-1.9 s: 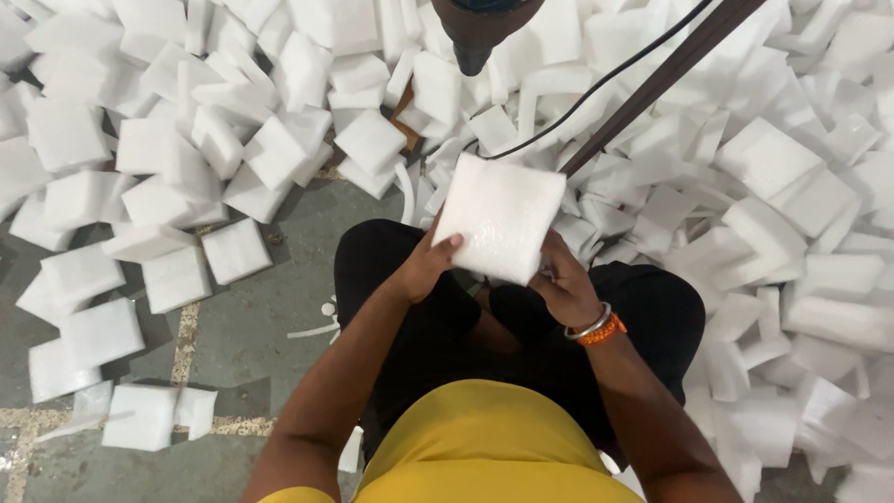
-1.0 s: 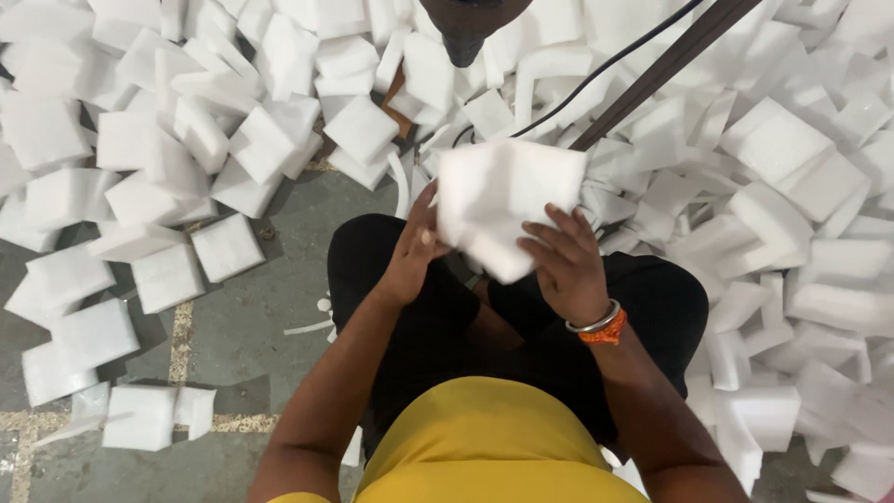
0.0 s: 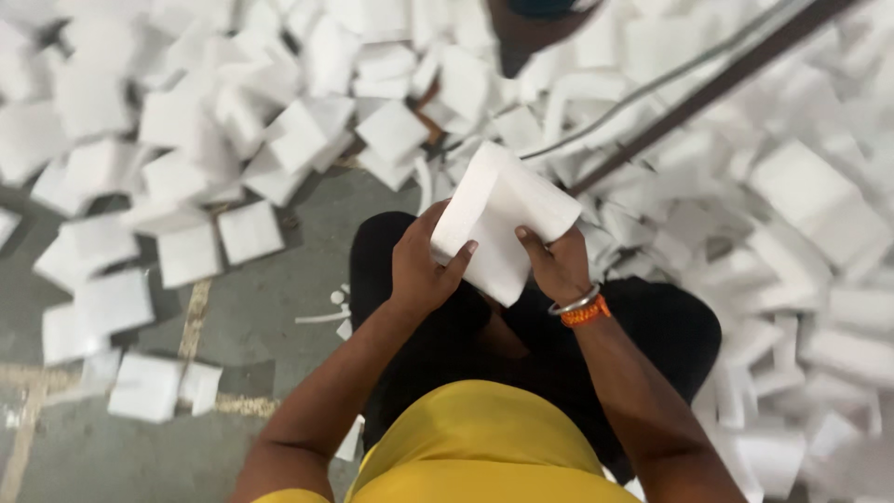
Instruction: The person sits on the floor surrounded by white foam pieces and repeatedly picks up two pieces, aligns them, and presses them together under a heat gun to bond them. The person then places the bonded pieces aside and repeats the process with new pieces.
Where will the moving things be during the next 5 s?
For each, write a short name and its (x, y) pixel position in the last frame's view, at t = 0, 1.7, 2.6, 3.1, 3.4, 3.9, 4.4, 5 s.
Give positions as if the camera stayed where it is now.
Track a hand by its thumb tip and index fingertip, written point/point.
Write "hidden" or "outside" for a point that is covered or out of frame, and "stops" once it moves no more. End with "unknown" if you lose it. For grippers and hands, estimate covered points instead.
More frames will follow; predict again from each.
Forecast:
flat white foam square: hidden hidden hidden (385, 205) (384, 211) (425, 164) (483, 204) (491, 250)
L-shaped white foam piece: (789, 265) (789, 265) (789, 265) (789, 265) (806, 296) (807, 310) (623, 236) (559, 250)
left hand: (473, 242)/(448, 198) (356, 229)/(348, 218) (425, 189)/(411, 150) (399, 216)/(366, 175) (400, 220)/(354, 194) (422, 185)/(395, 158) (460, 210)/(458, 190) (473, 235)/(494, 209)
right hand: (518, 230)/(524, 214) outside/(527, 501) (697, 297)/(716, 285) (775, 298)/(834, 301) (800, 310)/(831, 330) (841, 340)/(844, 342) (651, 286)/(684, 254) (571, 286)/(594, 241)

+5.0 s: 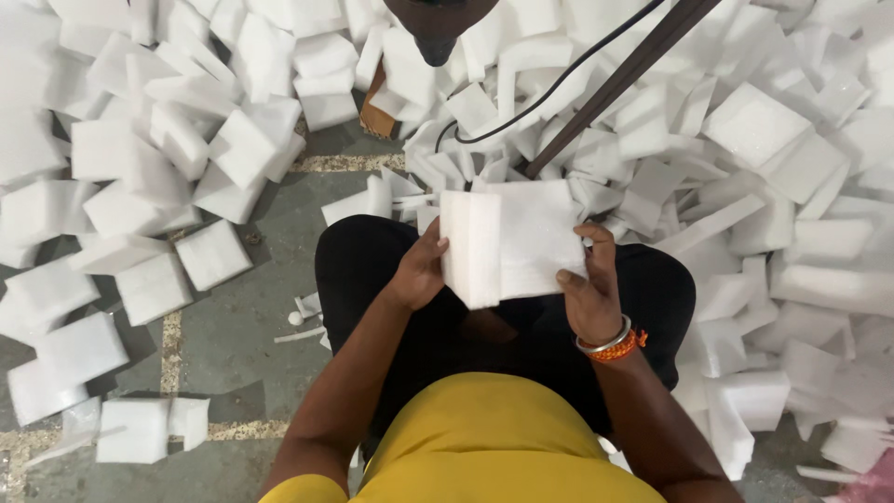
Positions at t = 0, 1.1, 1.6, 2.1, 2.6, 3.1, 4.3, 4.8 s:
flat white foam square: (469, 249) (453, 245) (456, 227) (421, 128) (424, 119) (433, 212) (449, 218) (428, 149)
L-shaped white foam piece: (539, 238) (506, 257) (517, 234) (494, 139) (488, 123) (484, 201) (509, 211) (483, 142)
left hand: (448, 238)/(464, 205) (477, 266)/(446, 206) (453, 227)/(442, 183) (401, 93)/(418, 64) (381, 80)/(413, 45) (422, 197)/(416, 159) (461, 235)/(423, 180) (420, 155)/(404, 121)
right hand: (558, 275)/(574, 222) (524, 282)/(556, 219) (536, 232)/(547, 194) (528, 82)/(518, 51) (506, 78)/(522, 39) (497, 191)/(505, 154) (524, 217)/(551, 169) (509, 139)/(523, 97)

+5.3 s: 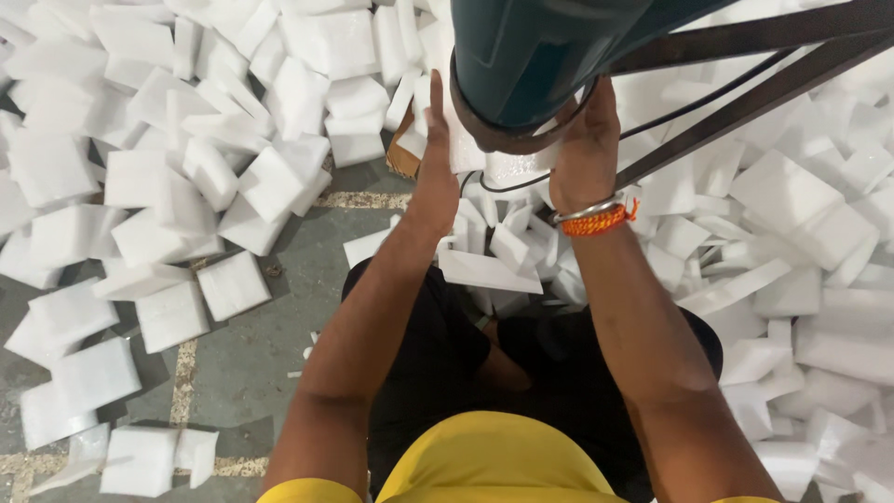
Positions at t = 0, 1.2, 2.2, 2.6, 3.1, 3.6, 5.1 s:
flat white foam square: (465, 151) (503, 203) (450, 181) (426, 162) (445, 213) (388, 231) hidden
L-shaped white foam piece: (520, 165) (552, 204) (523, 205) (503, 193) (506, 236) (454, 244) hidden
left hand: (427, 120)/(435, 80) (493, 246)/(472, 205) (455, 207)/(446, 171) (431, 201)/(427, 173) (443, 263)/(435, 212) (402, 272)/(342, 217) (505, 257)/(505, 216)
right hand: (562, 102)/(579, 61) (538, 235)/(556, 190) (547, 193)/(547, 153) (540, 173)/(536, 131) (522, 214)/(520, 177) (462, 234)/(474, 191) (598, 282)/(606, 263)

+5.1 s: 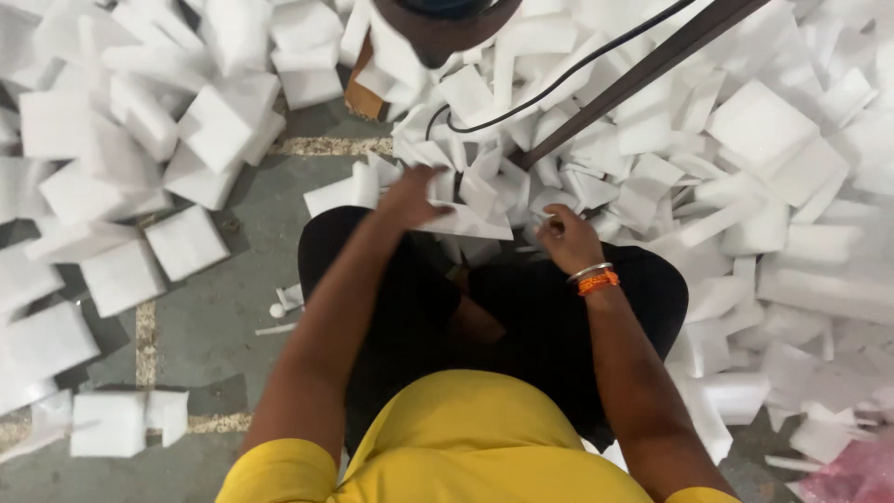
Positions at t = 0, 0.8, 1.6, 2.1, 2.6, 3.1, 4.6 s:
flat white foam square: hidden hidden hidden (336, 129) (336, 128) (360, 130) (512, 158)
L-shaped white foam piece: (775, 144) (775, 144) (775, 144) (775, 144) (742, 150) (676, 161) (651, 191)
left hand: (442, 208)/(440, 164) (420, 63)/(409, 51) (423, 80)/(402, 67) (348, 146)/(312, 132) (344, 153)/(314, 137) (364, 161)/(341, 134) (466, 145)/(468, 107)
right hand: (536, 229)/(546, 209) (539, 202)/(549, 184) (550, 190)/(558, 177) (768, 123)/(812, 114) (713, 149)/(757, 134) (705, 224)/(718, 199) (683, 224)/(705, 167)

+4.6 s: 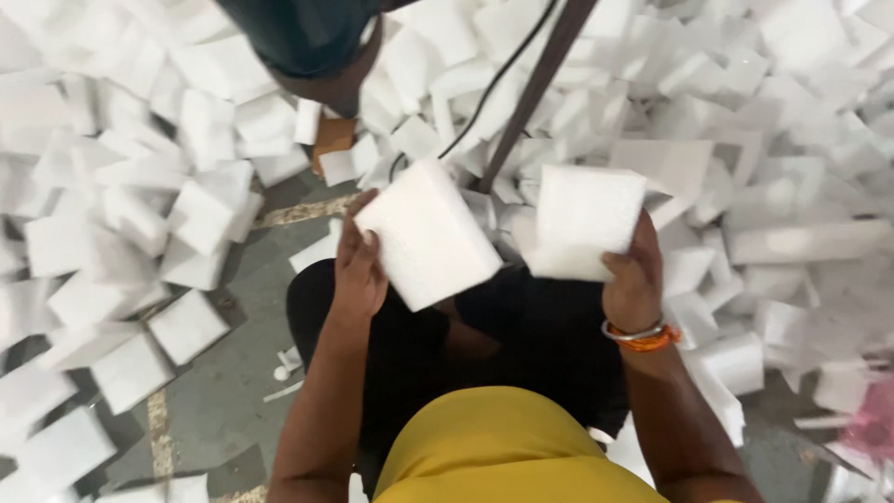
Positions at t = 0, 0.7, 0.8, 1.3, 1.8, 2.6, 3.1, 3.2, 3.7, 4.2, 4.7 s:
flat white foam square: (427, 233) (401, 255) (394, 258) (393, 262) (384, 247) (339, 144) (375, 210) (381, 232) (412, 233) (385, 203) (349, 126)
L-shaped white foam piece: (584, 224) (458, 256) (452, 259) (453, 252) (447, 231) (396, 134) (425, 191) (428, 215) (462, 221) (439, 191) (403, 113)
left hand: (375, 235)/(374, 196) (390, 259)/(403, 228) (400, 265)/(396, 227) (414, 280)/(371, 217) (375, 242)/(379, 212) (288, 116)/(333, 94) (363, 203)/(364, 179) (370, 223)/(369, 198) (437, 293)/(387, 204) (381, 207)/(367, 169) (323, 114)/(334, 100)
right hand: (605, 260)/(615, 197) (466, 276)/(491, 212) (462, 276)/(486, 211) (460, 260)/(476, 206) (457, 222)/(460, 188) (402, 83)/(403, 46) (426, 179)/(442, 140) (429, 197)/(444, 162) (486, 176)/(469, 171) (452, 170)/(459, 137) (413, 55)/(413, 34)

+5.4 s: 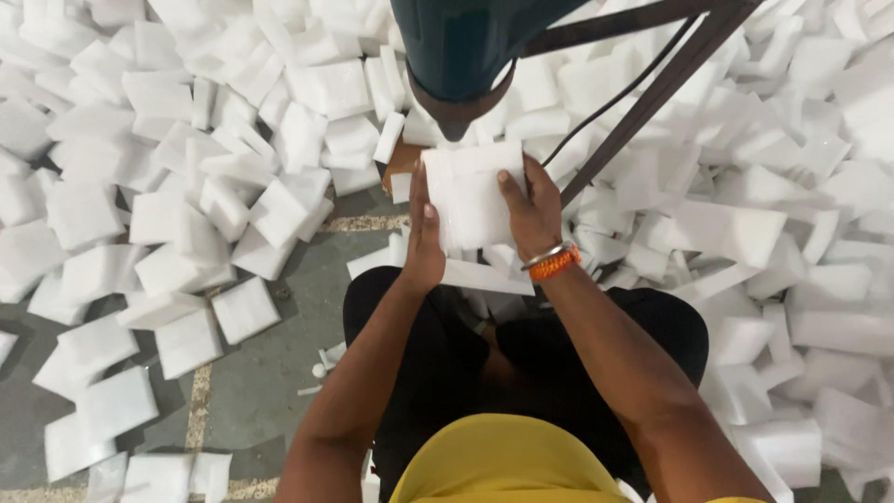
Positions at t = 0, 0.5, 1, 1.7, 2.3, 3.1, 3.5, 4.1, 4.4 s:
flat white foam square: (440, 200) (463, 249) (456, 241) (383, 161) (415, 215) (229, 421) hidden hidden hidden
L-shaped white foam piece: (487, 194) (505, 245) (507, 258) (455, 190) (468, 247) (275, 387) hidden hidden hidden
left hand: (429, 207)/(424, 168) (473, 266)/(449, 219) (453, 240)/(438, 220) (385, 165)/(389, 148) (425, 229)/(424, 215) (208, 447)/(165, 432) outside (344, 347)/(338, 337) (430, 249)/(424, 232)
right hand: (501, 173)/(503, 158) (521, 224)/(531, 204) (529, 234)/(567, 191) (480, 154)/(488, 126) (484, 233)/(506, 201) (373, 337)/(367, 286) (428, 275)/(428, 247) (747, 328)/(748, 315) (721, 330)/(714, 320)

